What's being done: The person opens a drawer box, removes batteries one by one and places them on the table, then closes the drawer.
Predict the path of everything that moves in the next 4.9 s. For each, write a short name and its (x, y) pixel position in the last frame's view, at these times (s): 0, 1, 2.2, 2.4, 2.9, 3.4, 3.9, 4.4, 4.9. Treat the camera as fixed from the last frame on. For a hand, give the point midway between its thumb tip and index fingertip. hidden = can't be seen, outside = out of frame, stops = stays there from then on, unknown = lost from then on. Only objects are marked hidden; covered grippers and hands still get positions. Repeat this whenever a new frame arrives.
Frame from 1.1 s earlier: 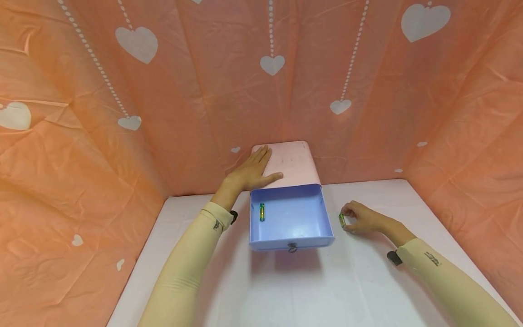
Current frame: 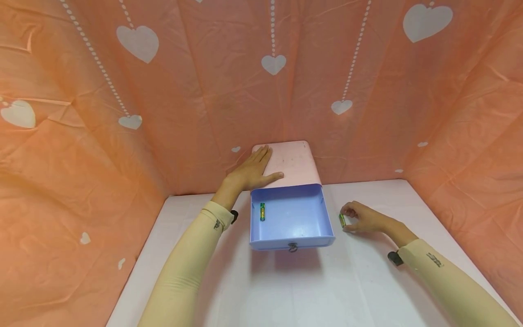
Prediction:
right hand: (340, 222) (340, 206) (326, 195) (322, 195) (308, 198) (291, 203) (281, 206) (275, 210) (268, 214)

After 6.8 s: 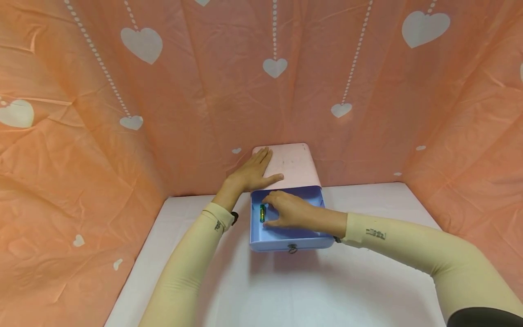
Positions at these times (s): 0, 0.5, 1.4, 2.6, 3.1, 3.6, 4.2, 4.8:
green and yellow battery: (262, 213) (263, 214) (264, 214) (278, 211) (290, 205) (300, 201) (317, 197) (335, 194)
right hand: (261, 216) (259, 215) (261, 216) (275, 213) (287, 209) (298, 205) (315, 201) (332, 198)

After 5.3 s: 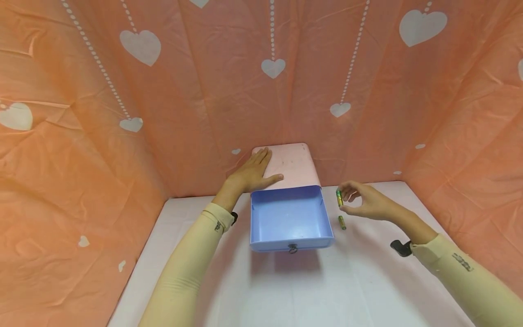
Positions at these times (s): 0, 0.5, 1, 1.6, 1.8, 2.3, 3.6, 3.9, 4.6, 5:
green and yellow battery: (340, 198) (344, 205) (346, 210) (349, 217) (348, 220) stops
right hand: (336, 202) (341, 207) (344, 213) (345, 219) (345, 222) (344, 223) (342, 222) (343, 221) (345, 215) (343, 210)

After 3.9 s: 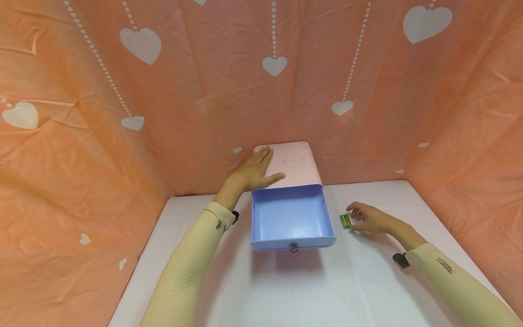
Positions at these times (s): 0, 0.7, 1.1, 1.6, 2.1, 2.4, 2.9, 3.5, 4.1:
right hand: (345, 220) (346, 214) (344, 209) (339, 208) (332, 214) (327, 220) (317, 232) (305, 252) (296, 269)

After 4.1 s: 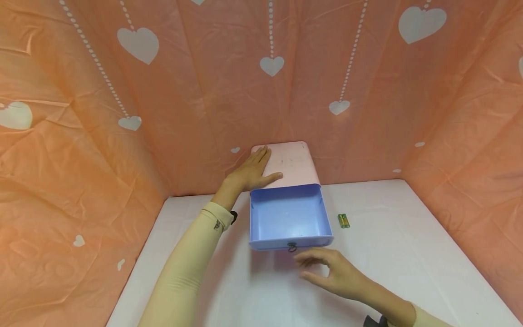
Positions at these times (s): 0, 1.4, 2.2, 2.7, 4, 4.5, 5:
right hand: (295, 268) (287, 261) (286, 258) (286, 252) (284, 232) (281, 225) (280, 219)

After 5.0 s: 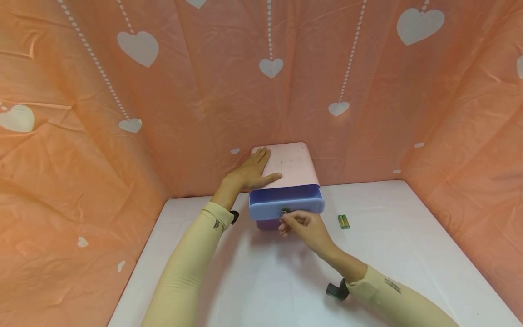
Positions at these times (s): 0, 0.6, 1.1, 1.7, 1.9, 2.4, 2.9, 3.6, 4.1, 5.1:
right hand: (279, 220) (279, 212) (279, 208) (278, 204) (278, 204) (277, 202) (277, 201) (280, 211) (287, 220) (284, 219)

